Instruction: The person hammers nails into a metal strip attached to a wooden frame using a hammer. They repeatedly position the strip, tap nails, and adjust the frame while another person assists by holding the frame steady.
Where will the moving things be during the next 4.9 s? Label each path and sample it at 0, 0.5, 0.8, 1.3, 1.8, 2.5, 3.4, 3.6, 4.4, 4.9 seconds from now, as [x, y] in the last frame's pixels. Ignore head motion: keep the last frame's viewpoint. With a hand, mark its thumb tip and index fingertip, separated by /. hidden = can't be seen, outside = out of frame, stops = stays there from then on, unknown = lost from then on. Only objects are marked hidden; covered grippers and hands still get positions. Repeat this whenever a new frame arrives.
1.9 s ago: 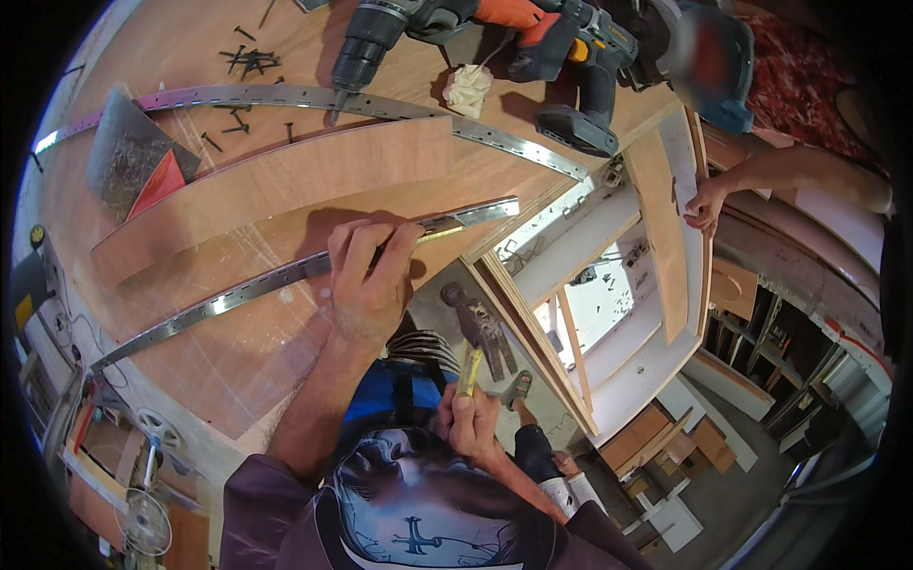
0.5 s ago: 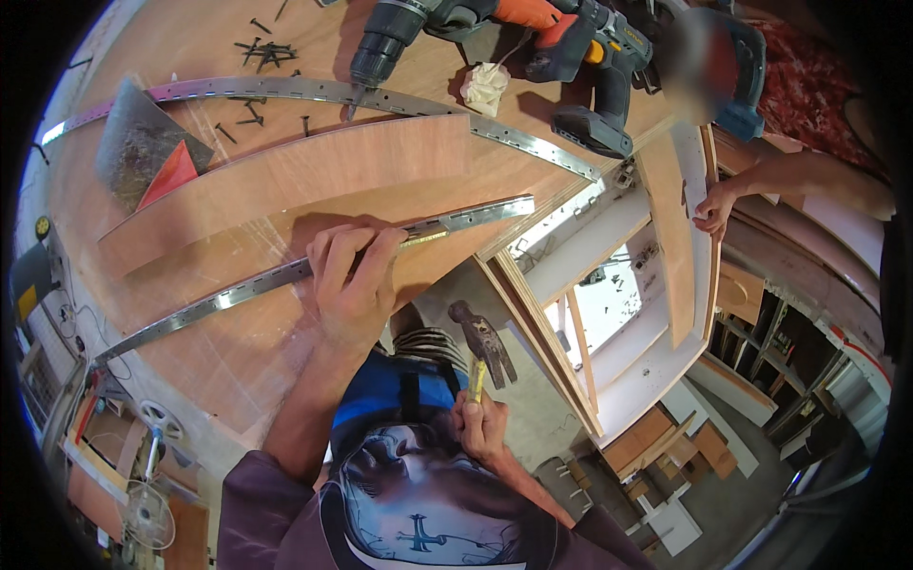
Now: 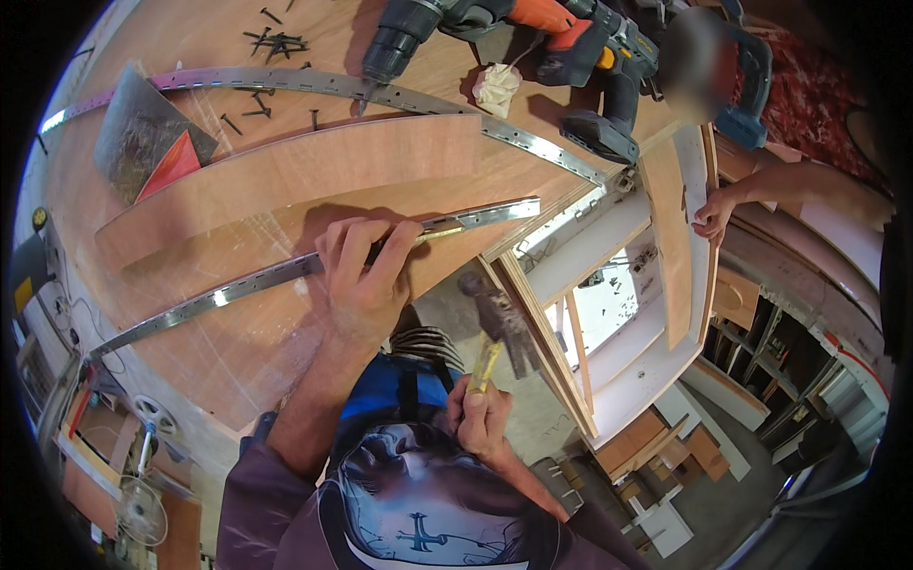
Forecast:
claw hammer with yellow handle: [494, 342] [477, 349] [478, 364] [509, 362] [515, 351] [628, 378] [492, 356] [532, 346] [505, 357] [527, 341]
long perforated metal hinge strip: [307, 265] [304, 265] [317, 262] [356, 250] [366, 245] [368, 246] [349, 254] [347, 254] [335, 258] [331, 259]
small flat metal piece: [432, 231] [436, 230] [377, 250] [475, 222] [495, 218] [494, 217] [469, 223] [469, 222] [447, 228] [450, 225]
left hand: [399, 251]/[413, 225] [400, 254]/[413, 230] [346, 261]/[361, 240] [444, 235]/[457, 217] [465, 230]/[479, 215] [461, 235]/[480, 212] [435, 235]/[449, 220] [434, 237]/[452, 219] [419, 243]/[431, 224] [419, 240]/[431, 221]
right hand: [474, 389]/[458, 403] [461, 381]/[455, 398] [467, 399]/[461, 409] [492, 397]/[478, 404] [499, 393]/[479, 401] [548, 409]/[520, 410] [481, 394]/[468, 403] [512, 384]/[488, 400] [488, 394]/[471, 404] [500, 387]/[483, 402]

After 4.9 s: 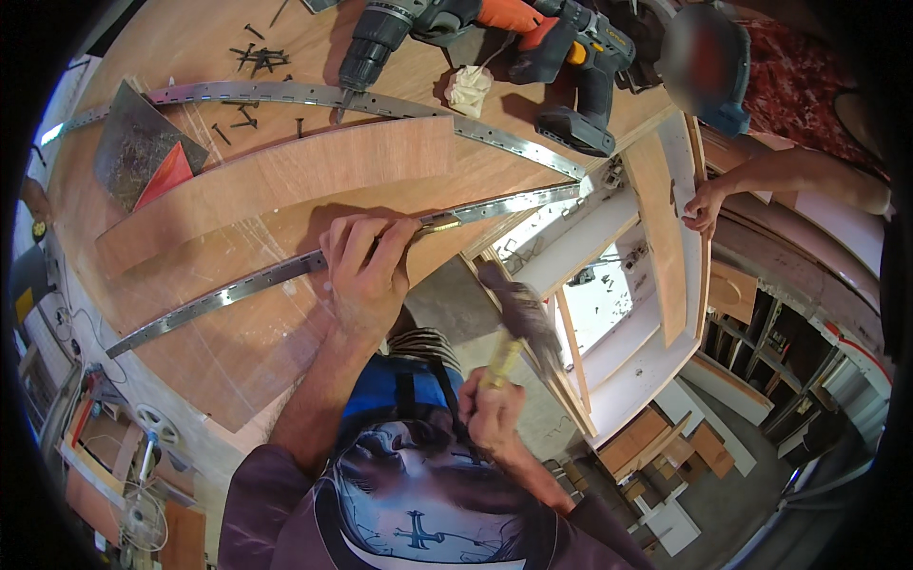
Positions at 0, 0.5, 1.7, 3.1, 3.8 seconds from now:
claw hammer with yellow handle: [512, 338] [466, 363] [477, 367] [455, 371] [668, 513]
long perforated metal hinge strip: [317, 261] [316, 259] [276, 281] [242, 293] [225, 302]
small flat metal piece: [431, 225] [432, 226] [408, 236] [360, 248] [369, 244]
left hand: [401, 241]/[411, 222] [398, 247]/[411, 229] [376, 249]/[385, 229] [337, 265]/[340, 245] [343, 263]/[351, 240]
right hand: [485, 383]/[470, 400] [451, 395]/[444, 392] [459, 397]/[449, 413] [449, 403]/[447, 415] [490, 459]/[482, 440]

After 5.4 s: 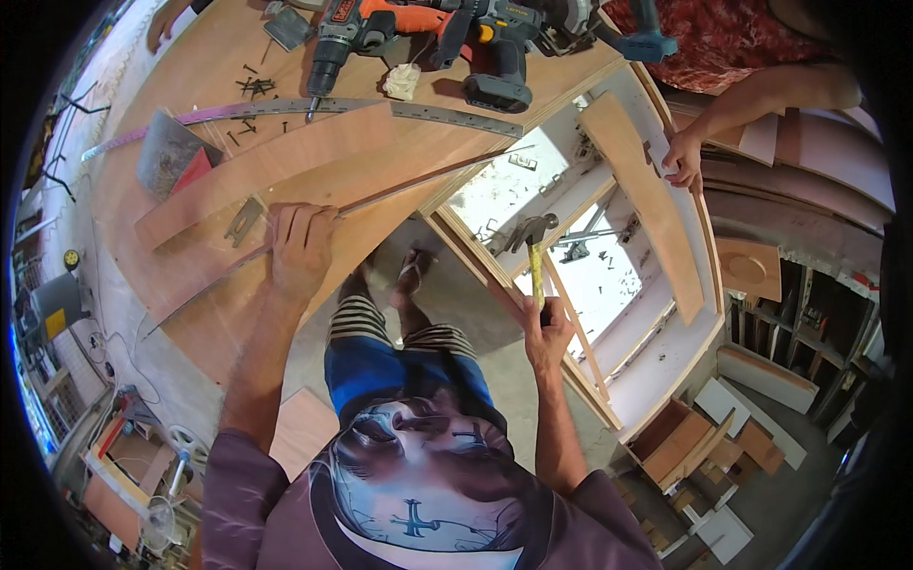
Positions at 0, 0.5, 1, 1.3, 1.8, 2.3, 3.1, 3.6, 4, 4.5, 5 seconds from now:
claw hammer with yellow handle: [535, 256] [535, 256] [526, 252] [515, 257] [507, 258] [511, 263] [537, 261] [550, 260] [548, 254] [542, 256] [534, 259]
long perforated metal hinge strip: [321, 221] [357, 199] [452, 206] [452, 206] [452, 206] [409, 192] [350, 211] [343, 221] [343, 221] [371, 217] [392, 210]
small flat metal piece: [244, 221] [244, 221] [244, 221] [244, 221] [244, 221] [244, 221] [244, 221] [253, 226] [333, 196] [384, 197] [401, 204]
left hand: [334, 223]/[331, 212] [394, 203]/[389, 184] [528, 158]/[523, 144] [519, 167]/[520, 159] [492, 178]/[508, 170] [500, 176]/[499, 158] [398, 195]/[388, 184] [260, 236]/[241, 230] [331, 202]/[323, 194] [383, 202]/[376, 190] [386, 217]/[389, 200]
right hand: [527, 298]/[540, 312] [527, 296]/[537, 309] [520, 296]/[529, 310] [513, 298]/[523, 312] [509, 300]/[520, 312] [512, 303]/[523, 314] [530, 298]/[536, 314] stops

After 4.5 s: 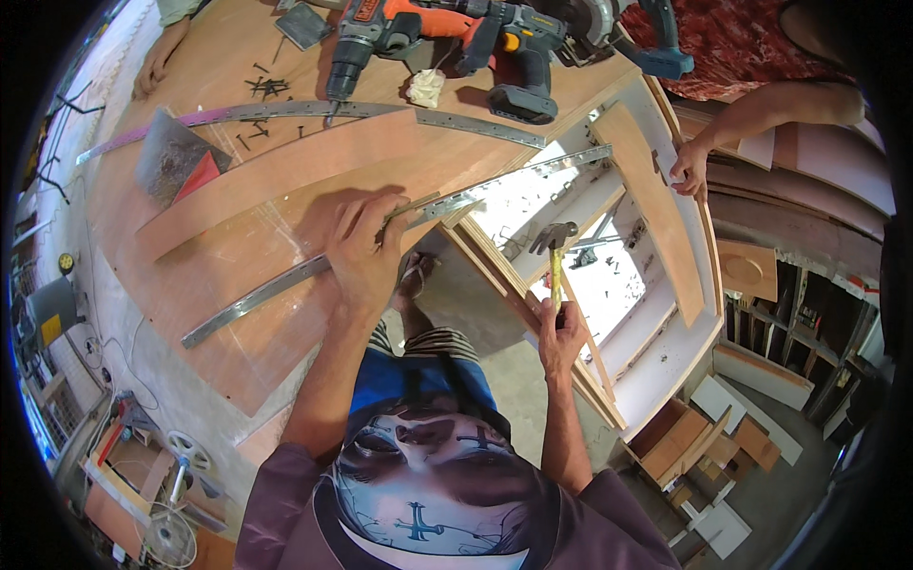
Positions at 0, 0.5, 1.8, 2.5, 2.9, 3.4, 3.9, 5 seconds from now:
claw hammer with yellow handle: [555, 264] [547, 266] [524, 259] [550, 322] [494, 327] [709, 450] [483, 334] [481, 313]
long perforated metal hinge strip: [392, 227] [410, 219] [389, 231] [392, 230] [387, 233] [385, 235] [379, 239] [371, 241]
small flat metal piece: [409, 208] [424, 214] [434, 208] [434, 213] [417, 215] [415, 216] [404, 224] [400, 224]
left hand: [406, 212]/[399, 200] [406, 226]/[410, 210] [413, 222]/[418, 207] [414, 226]/[422, 207] [398, 233]/[401, 215] [397, 231]/[402, 216] [389, 240]/[392, 224] [380, 243]/[385, 225]
right hand: [547, 299]/[554, 319] [541, 305]/[551, 321] [502, 325]/[489, 325] [511, 356]/[497, 366] [481, 367]/[475, 380] [536, 404]/[522, 395] [476, 378]/[476, 387] [466, 351]/[472, 354]

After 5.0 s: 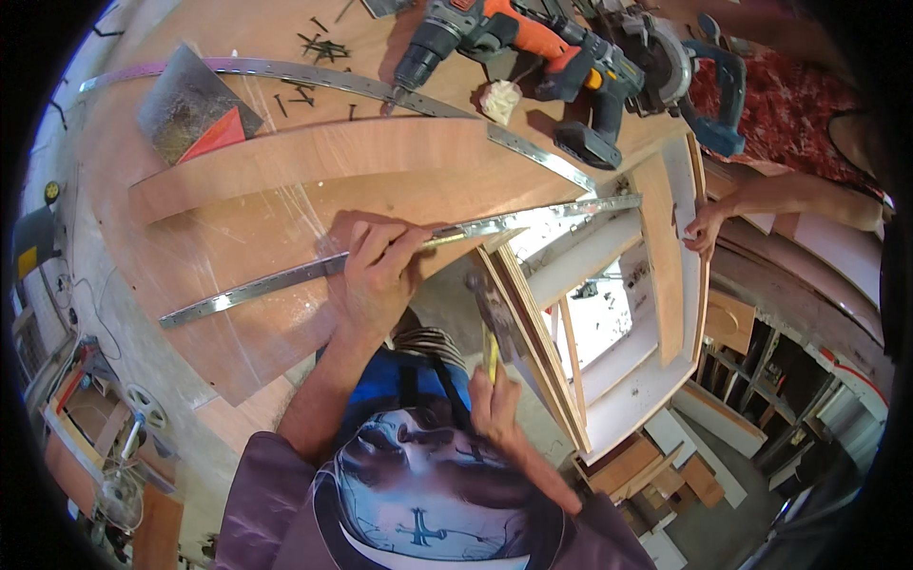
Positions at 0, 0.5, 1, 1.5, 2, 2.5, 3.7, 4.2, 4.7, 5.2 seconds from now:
claw hammer with yellow handle: [491, 333] [475, 358] [680, 466] [484, 369] [491, 360] [534, 355] [484, 348] stops
long perforated metal hinge strip: [398, 245] [393, 246] [390, 247] [395, 246] [419, 240] [415, 242] [405, 246] [402, 247] stops
small flat metal piece: [441, 238] [416, 244] [422, 241] [412, 255] [433, 239] [433, 239] [416, 245] [418, 243] [387, 255] [403, 249]
left hand: [411, 251]/[423, 234] [389, 256]/[398, 240] [393, 255]/[406, 237] [382, 264]/[394, 246] [404, 258]/[415, 238] [405, 256]/[417, 235] [391, 260]/[399, 241] [392, 257]/[400, 238] [362, 271]/[369, 252] [379, 268]/[384, 247]
right hand: [471, 370]/[474, 372] [464, 394]/[466, 395] [517, 431]/[522, 431] [468, 399]/[471, 401] [475, 396]/[477, 401] [500, 394]/[490, 404] [468, 389]/[467, 395] [488, 382]/[486, 387] [470, 390]/[471, 399] [467, 393]/[468, 398]

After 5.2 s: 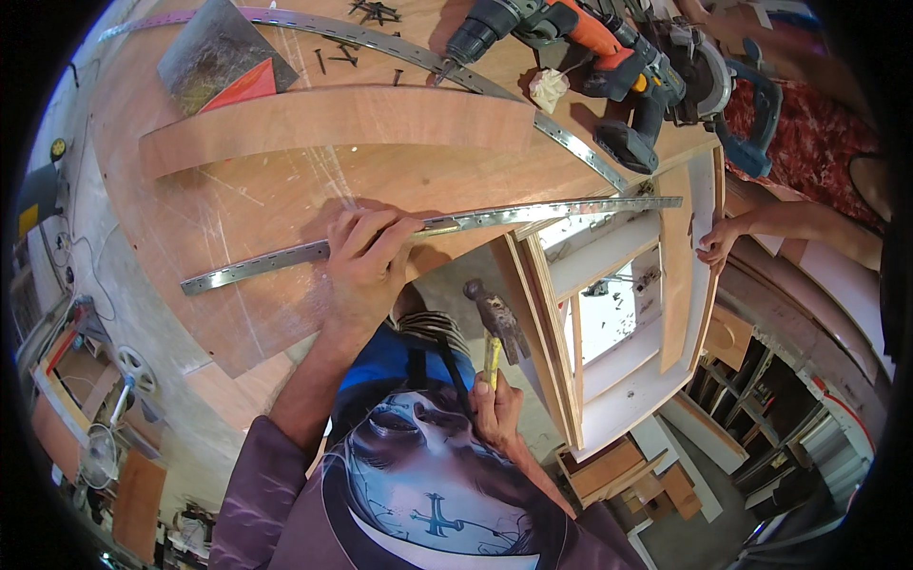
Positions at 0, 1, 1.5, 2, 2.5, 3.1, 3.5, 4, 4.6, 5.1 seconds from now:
claw hammer with yellow handle: [494, 339] [492, 347] [506, 342] [529, 337] [513, 339] [527, 332] [529, 291] [490, 344] [496, 336] [662, 515]
long perforated metal hinge strip: [427, 225] [453, 224] [483, 216] [476, 216] [478, 216] [494, 212] [495, 213] [480, 217] [476, 218] [472, 218]
small flat metal piece: [431, 227] [446, 234] [470, 221] [470, 218] [473, 219] [493, 215] [494, 214] [450, 229] [455, 222] [458, 222]
left hand: [402, 244]/[413, 223] [419, 244]/[433, 227] [441, 233]/[453, 214] [444, 226]/[457, 209] [444, 229]/[459, 210] [464, 226]/[479, 210] [464, 226]/[479, 207] [417, 239]/[433, 223] [425, 238]/[437, 217] [425, 236]/[438, 218]
right hand: [476, 380]/[475, 385] [475, 382]/[477, 387] [487, 380]/[482, 388] [502, 380]/[494, 387] [488, 363]/[486, 368] [508, 376]/[498, 385] [499, 356]/[505, 360] [474, 379]/[473, 380] [480, 374]/[475, 382] [507, 390]/[506, 394]

